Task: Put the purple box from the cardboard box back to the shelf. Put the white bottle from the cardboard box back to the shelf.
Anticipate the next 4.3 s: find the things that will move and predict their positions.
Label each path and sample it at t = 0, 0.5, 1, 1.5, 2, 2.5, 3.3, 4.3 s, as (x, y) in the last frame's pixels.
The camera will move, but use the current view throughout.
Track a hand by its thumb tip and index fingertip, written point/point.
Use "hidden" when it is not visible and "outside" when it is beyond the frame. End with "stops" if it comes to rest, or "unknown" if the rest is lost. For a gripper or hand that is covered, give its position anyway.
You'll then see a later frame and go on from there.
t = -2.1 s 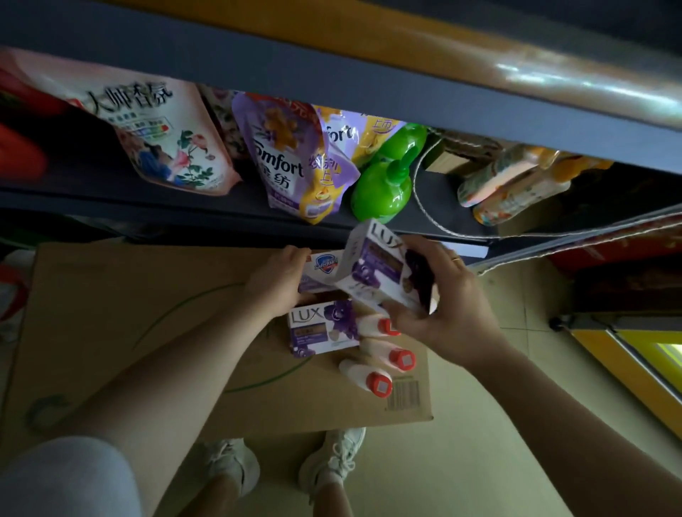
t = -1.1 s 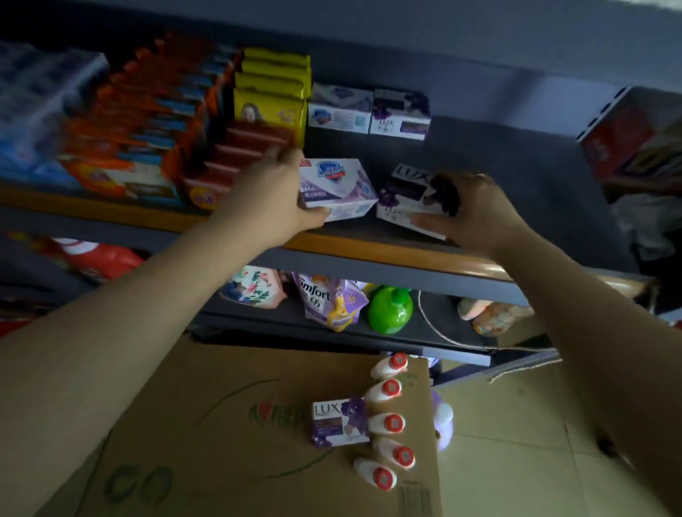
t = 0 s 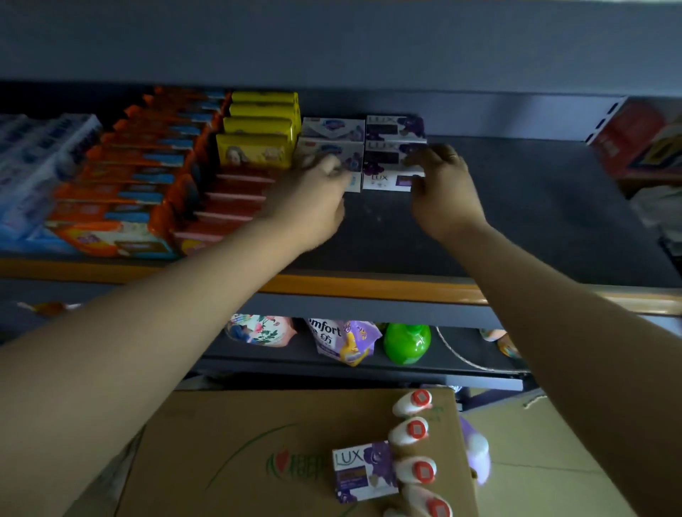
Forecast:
pale purple Safeguard soap box: (339, 160) (326, 165) stops
purple Lux soap box: (364, 470) (364, 470) (351, 470) (318, 459) (423, 282) (463, 232) (397, 227) (383, 221)
purple Lux soap box: hidden hidden hidden (293, 479) (306, 317) (391, 199) (396, 181) (396, 181)
left hand: (333, 192)/(343, 172) (334, 449)/(336, 414) (354, 498)/(334, 437) (302, 503)/(295, 444) (289, 356)/(270, 283) (382, 222)/(367, 180) (260, 252)/(274, 210) outside/(401, 480)
right hand: (423, 177)/(411, 153) (392, 407)/(388, 407) (359, 471)/(352, 435) (331, 483)/(325, 425) (421, 340)/(449, 260) (471, 267)/(481, 202) (393, 258)/(423, 189) (482, 450)/(462, 427)

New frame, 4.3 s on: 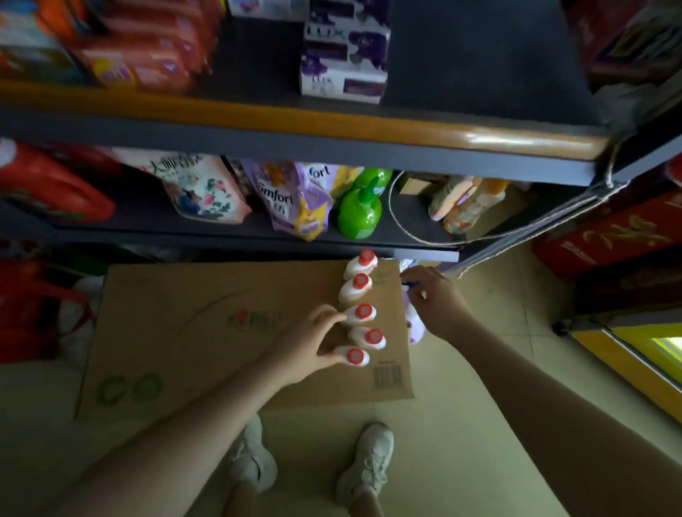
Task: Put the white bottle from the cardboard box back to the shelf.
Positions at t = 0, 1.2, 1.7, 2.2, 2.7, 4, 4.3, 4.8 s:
white bottle with red cap: (360, 264) (428, 271) (533, 93) (464, 2) outside hidden hidden (444, 21)
white bottle with red cap: (355, 288) (358, 285) (399, 145) (406, 44) (420, 49) outside outside outside
left hand: (343, 353)/(345, 316) (363, 292)/(362, 288) (407, 168)/(413, 102) (438, 43)/outside (445, 41)/outside (394, 24)/(401, 12) outside outside
right hand: (414, 291)/(400, 276) (429, 265)/(429, 258) (541, 83)/(537, 86) (463, 1)/outside (457, 69)/(455, 20) (472, 8)/outside outside outside

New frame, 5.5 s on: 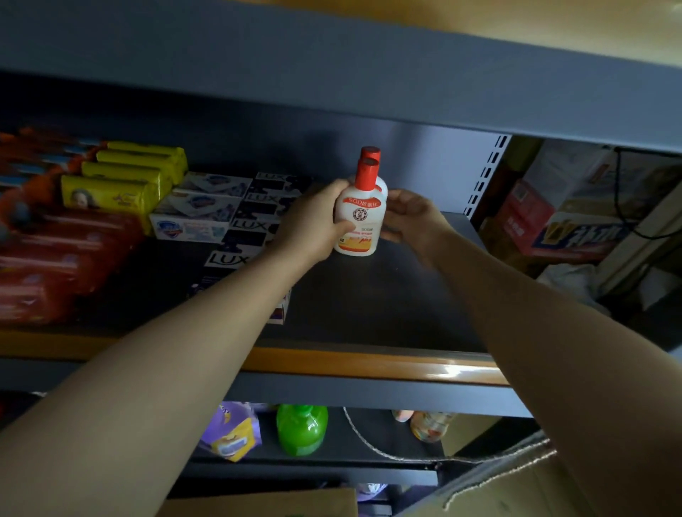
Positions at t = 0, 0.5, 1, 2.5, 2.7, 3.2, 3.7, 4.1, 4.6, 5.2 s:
white bottle with red cap: (377, 187) (347, 193) stops
white bottle with red cap: outside outside outside (268, 392) (292, 290) (341, 284) (356, 252) (361, 248) stops
white bottle with red cap: outside outside outside (452, 375) (423, 269) (375, 234) (357, 225) stops
left hand: (354, 222)/(352, 186) (357, 312)/(366, 289) outside (282, 396)/(269, 351) (299, 296)/(293, 252) (344, 288)/(339, 255) (354, 252)/(348, 219) (341, 268)/(332, 209) outside outside
right hand: (374, 214)/(370, 202) (402, 269)/(391, 257) outside (432, 365)/(445, 346) (409, 269)/(428, 257) (361, 259)/(370, 229) (391, 246)/(389, 231) (431, 287)/(422, 274) outside outside

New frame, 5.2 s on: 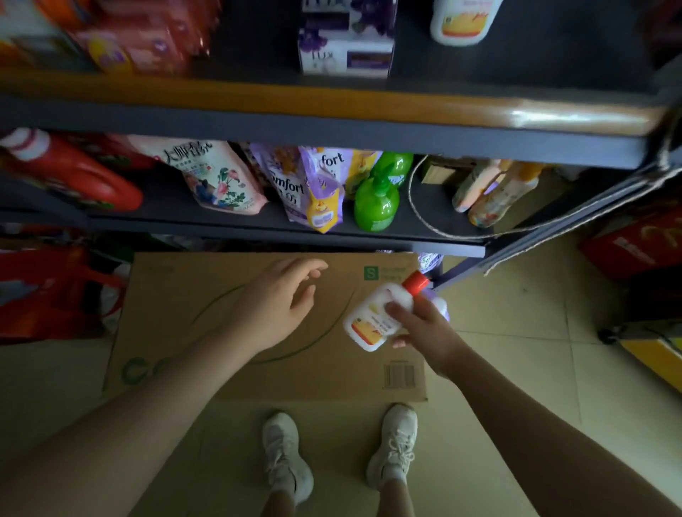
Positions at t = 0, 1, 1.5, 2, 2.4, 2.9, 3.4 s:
white bottle with red cap: (382, 313) outside (476, 12) (475, 16) (478, 3) stops
left hand: (313, 285)/(324, 265) (366, 36)/outside (347, 67)/(329, 1) (345, 58)/outside (304, 53)/(300, 11) (91, 66)/(79, 39) (113, 74)/(99, 44)
right hand: (386, 306)/(384, 296) (510, 19)/outside (480, 22)/outside (470, 43)/outside (480, 24)/outside (186, 37)/(195, 1) (180, 55)/(199, 6)

